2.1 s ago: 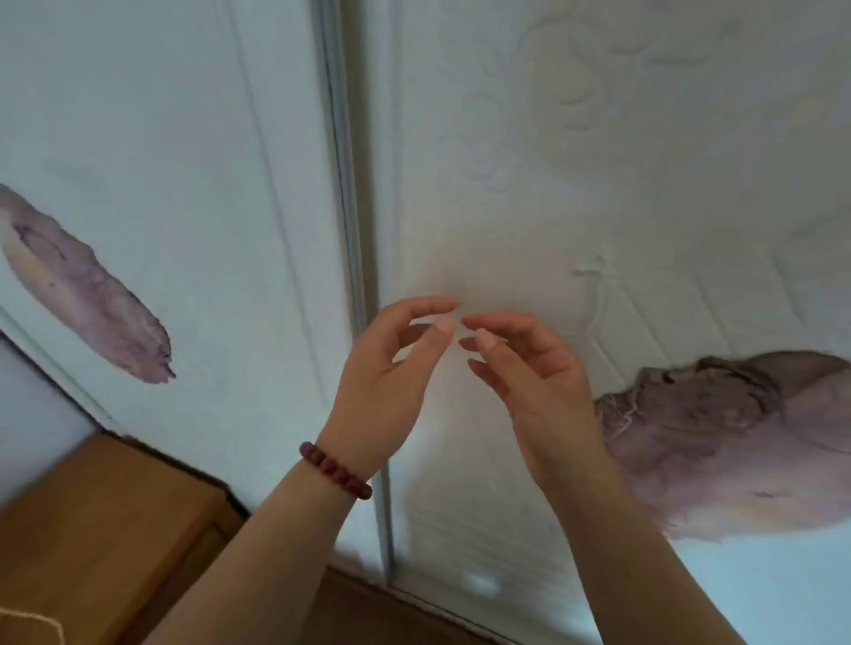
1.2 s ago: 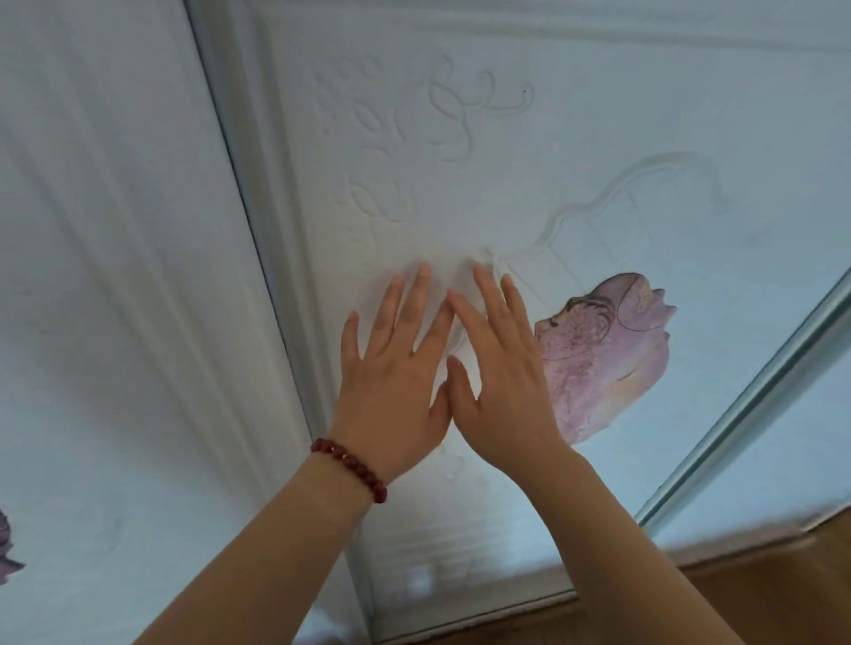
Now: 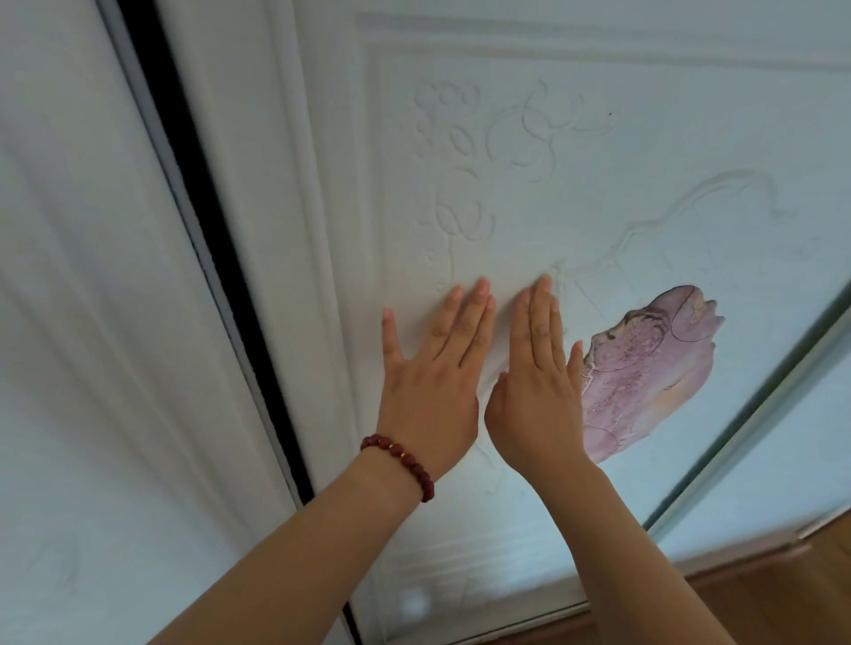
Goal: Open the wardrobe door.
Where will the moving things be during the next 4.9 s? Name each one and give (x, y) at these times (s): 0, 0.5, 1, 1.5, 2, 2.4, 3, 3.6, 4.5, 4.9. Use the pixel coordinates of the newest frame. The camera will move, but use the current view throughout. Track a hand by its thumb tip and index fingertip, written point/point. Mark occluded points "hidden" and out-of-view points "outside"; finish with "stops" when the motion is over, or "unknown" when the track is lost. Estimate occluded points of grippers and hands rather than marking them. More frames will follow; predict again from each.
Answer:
white sliding wardrobe door: (572, 266) (595, 266) (629, 268) (699, 263) (694, 267) (711, 267) (718, 268) (745, 261) (606, 503) (606, 503)
left hand: (458, 378)/(480, 292) (422, 370)/(458, 291) (484, 363)/(516, 282) (580, 350)/(604, 276) (586, 333)/(606, 266) (638, 315)/(645, 264) (646, 354)/(666, 273) (661, 335)/(717, 257) (610, 369)/(623, 302) (552, 404)/(545, 338)
right hand: (512, 382)/(531, 291) (495, 385)/(511, 299) (548, 375)/(567, 290) (614, 361)/(628, 284) (630, 357)/(646, 280) (665, 353)/(682, 275) (678, 353)/(703, 274) (730, 346)/(752, 273) (630, 368)/(654, 303) (551, 401)/(584, 344)

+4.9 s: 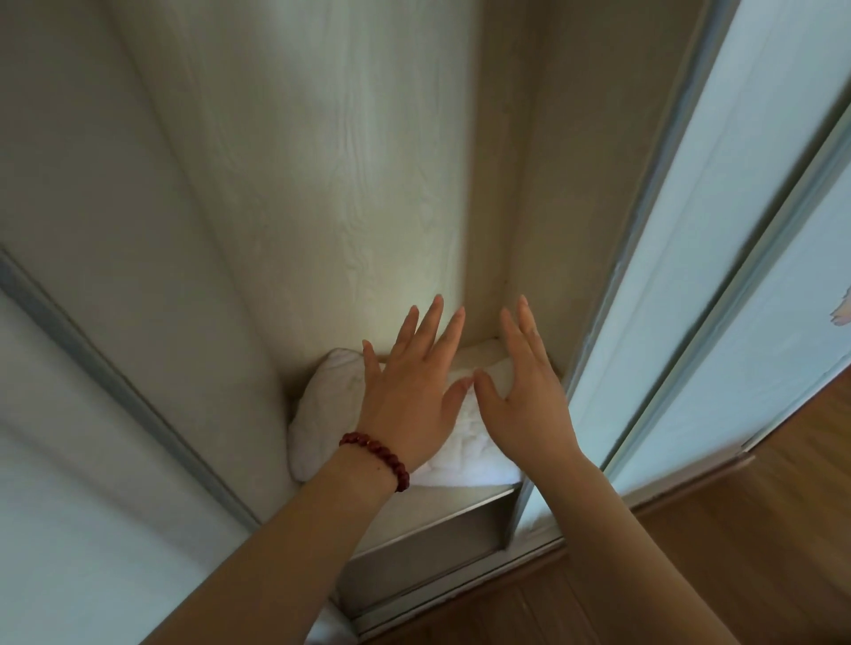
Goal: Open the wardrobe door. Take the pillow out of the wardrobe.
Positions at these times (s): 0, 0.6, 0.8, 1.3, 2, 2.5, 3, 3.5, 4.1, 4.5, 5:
white fluffy pillow: (459, 432) (459, 432) (459, 432) (459, 432) (459, 432) (459, 432) (441, 421) (435, 427) (427, 364) (421, 366) (439, 395)
left hand: (471, 370)/(458, 303) (436, 400)/(426, 350) (438, 395)/(426, 349) (445, 390)/(429, 347) (429, 405)/(417, 373) (433, 439)/(420, 407) (431, 442)/(417, 407) (411, 427)/(406, 418) (398, 367)/(373, 345) (398, 361)/(394, 348) (423, 353)/(409, 356)
right hand: (472, 366)/(501, 304) (458, 402)/(478, 349) (459, 391)/(478, 348) (452, 381)/(461, 349) (431, 404)/(435, 385) (430, 425)/(432, 413) (428, 441)/(441, 413) (438, 414)/(444, 413) (417, 338)/(424, 334) (413, 333)/(417, 334) (428, 337)/(421, 338)

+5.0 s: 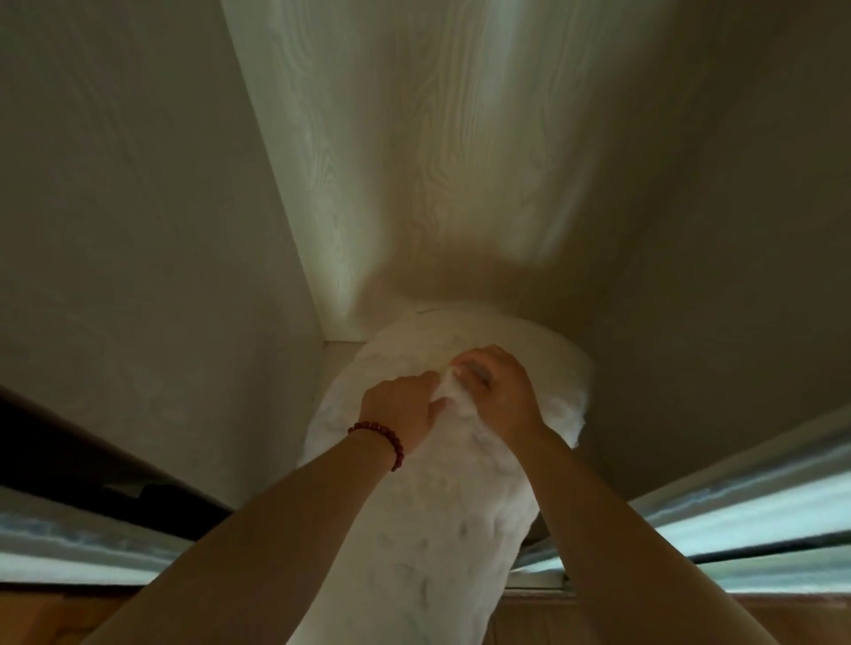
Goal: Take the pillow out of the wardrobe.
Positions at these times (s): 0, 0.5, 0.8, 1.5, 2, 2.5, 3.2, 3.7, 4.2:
white fluffy pillow: (445, 459) (426, 467) (404, 467) (433, 489) (514, 548) outside outside outside outside
left hand: (447, 389)/(431, 383) (439, 383)/(427, 376) (435, 373)/(409, 385) (470, 393)/(437, 416) (520, 429)/(493, 455) (515, 506)/(495, 552) (490, 585)/(469, 548) (605, 609)/(566, 579) outside
right hand: (462, 368)/(453, 366) (452, 403)/(456, 381) (462, 378)/(451, 377) (493, 395)/(489, 427) (533, 421)/(531, 451) (527, 479)/(520, 508) (511, 555)/(504, 593) (603, 566)/(601, 595) outside

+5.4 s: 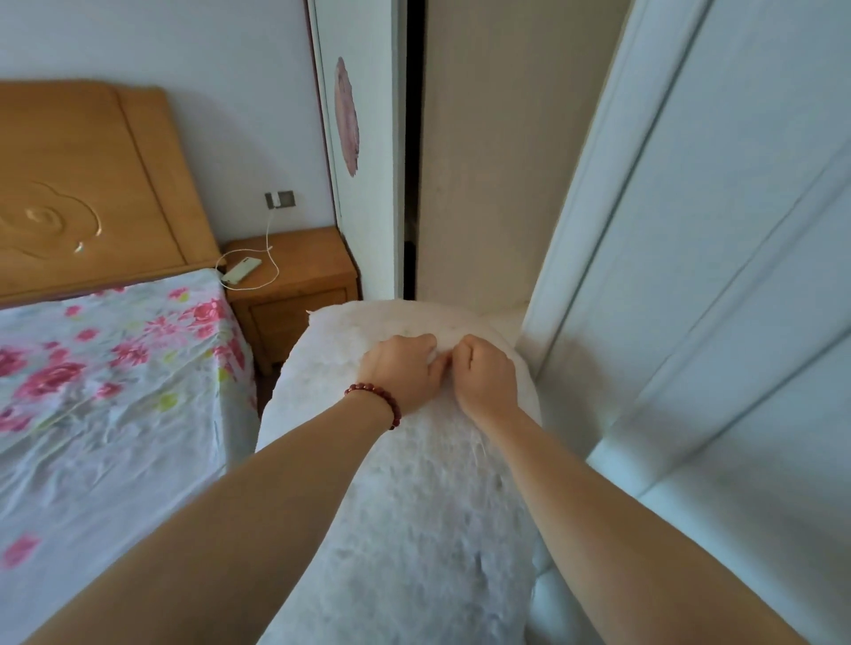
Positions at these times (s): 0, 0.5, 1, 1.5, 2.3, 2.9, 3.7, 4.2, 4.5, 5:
white sliding wardrobe door: (672, 239) (672, 239) (706, 192) (700, 207) (601, 202) (556, 190) (532, 183) (528, 171) (521, 164) (501, 148)
white fluffy pillow: (425, 459) (458, 470) (471, 442) (460, 431) (384, 335) (364, 319) (345, 308) (358, 284) (361, 280) (355, 277)
left hand: (443, 346)/(422, 365) (467, 333)/(445, 360) (482, 317)/(462, 342) (464, 316)/(445, 340) (391, 246)/(374, 265) (363, 237)/(350, 255) (347, 222)/(333, 241) (356, 207)/(343, 225) (355, 208)/(343, 224) (347, 207)/(337, 223)
right hand: (465, 346)/(461, 367) (486, 341)/(526, 316) (496, 333)/(556, 300) (480, 328)/(538, 289) (400, 257)/(471, 229) (376, 252)/(437, 223) (362, 238)/(424, 213) (370, 222)/(432, 204) (369, 224)/(428, 200) (363, 221)/(413, 196)

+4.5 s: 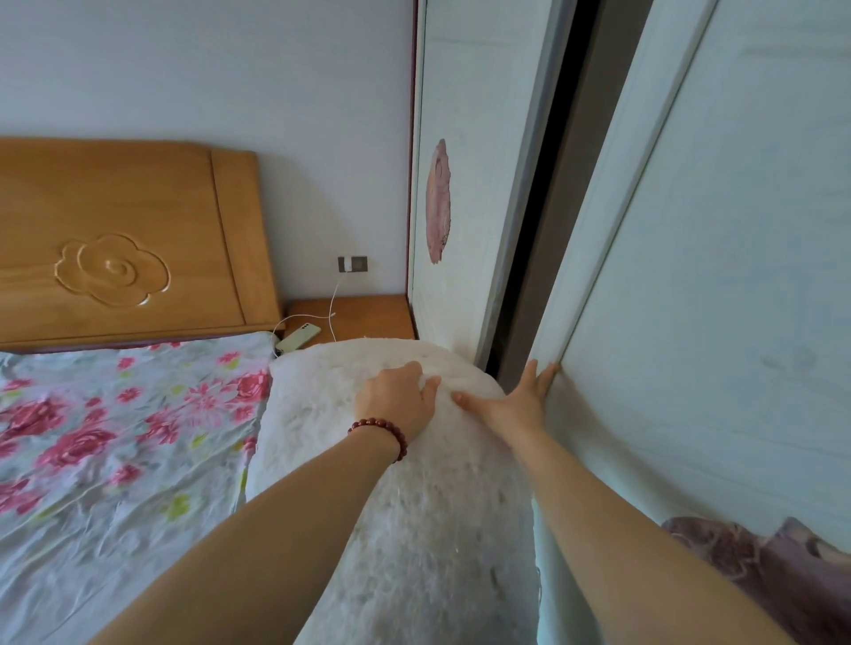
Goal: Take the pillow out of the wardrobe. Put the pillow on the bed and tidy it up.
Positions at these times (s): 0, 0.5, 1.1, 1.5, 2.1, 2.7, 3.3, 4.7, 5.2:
white sliding wardrobe door: (718, 359) (676, 318) (659, 311) (646, 314) (646, 314) (646, 314) hidden hidden hidden
white fluffy pillow: (425, 485) (418, 475) (409, 478) (398, 484) (346, 493) (244, 436) (270, 336) (94, 298) (64, 298)
left hand: (434, 370)/(414, 389) (423, 363)/(405, 382) (413, 363)/(396, 381) (389, 368)/(376, 386) (342, 390)/(321, 401) (243, 397)/(204, 371) (272, 304)/(245, 314) (37, 278)/(39, 280) outside
right hand: (449, 391)/(537, 355) (442, 380)/(515, 340) (431, 379)/(496, 338) (402, 405)/(407, 374) (344, 411)/(357, 418) (255, 354)/(250, 357) (285, 287)/(278, 291) (84, 256)/(86, 259) (23, 267)/(14, 270)

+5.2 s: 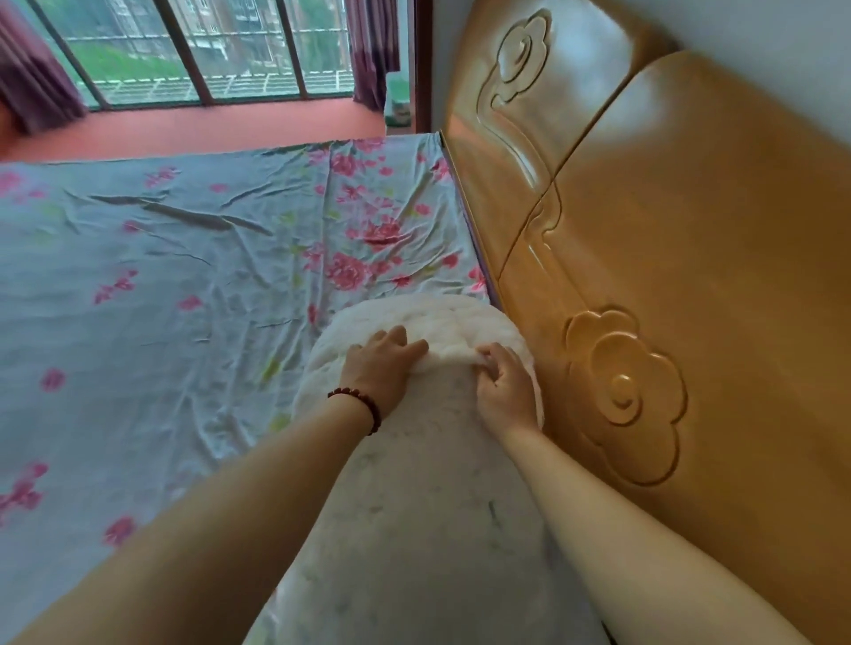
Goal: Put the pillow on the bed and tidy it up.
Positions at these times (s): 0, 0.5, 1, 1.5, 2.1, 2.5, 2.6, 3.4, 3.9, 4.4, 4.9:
white fluffy pillow: (425, 465) (429, 431) (423, 416) (430, 404) (437, 419) (443, 340) (439, 366) (439, 366) (436, 361) (451, 343) (454, 335)
left hand: (401, 360)/(415, 351) (415, 404)/(425, 388) (401, 356)/(402, 356) (391, 345)/(405, 317) (402, 346)/(412, 334) (408, 265)/(418, 237) (411, 278)/(420, 246) (420, 429)/(425, 408) (411, 470)/(426, 439) (444, 423)/(450, 395) (433, 396)/(431, 379)
right hand: (479, 362)/(468, 356) (467, 392)/(464, 373) (462, 339)/(464, 338) (432, 337)/(447, 308) (458, 343)/(450, 331) (461, 244)/(463, 233) (458, 254)/(458, 241) (443, 426)/(445, 403) (436, 464)/(449, 414) (484, 386)/(477, 376) (464, 377)/(473, 373)

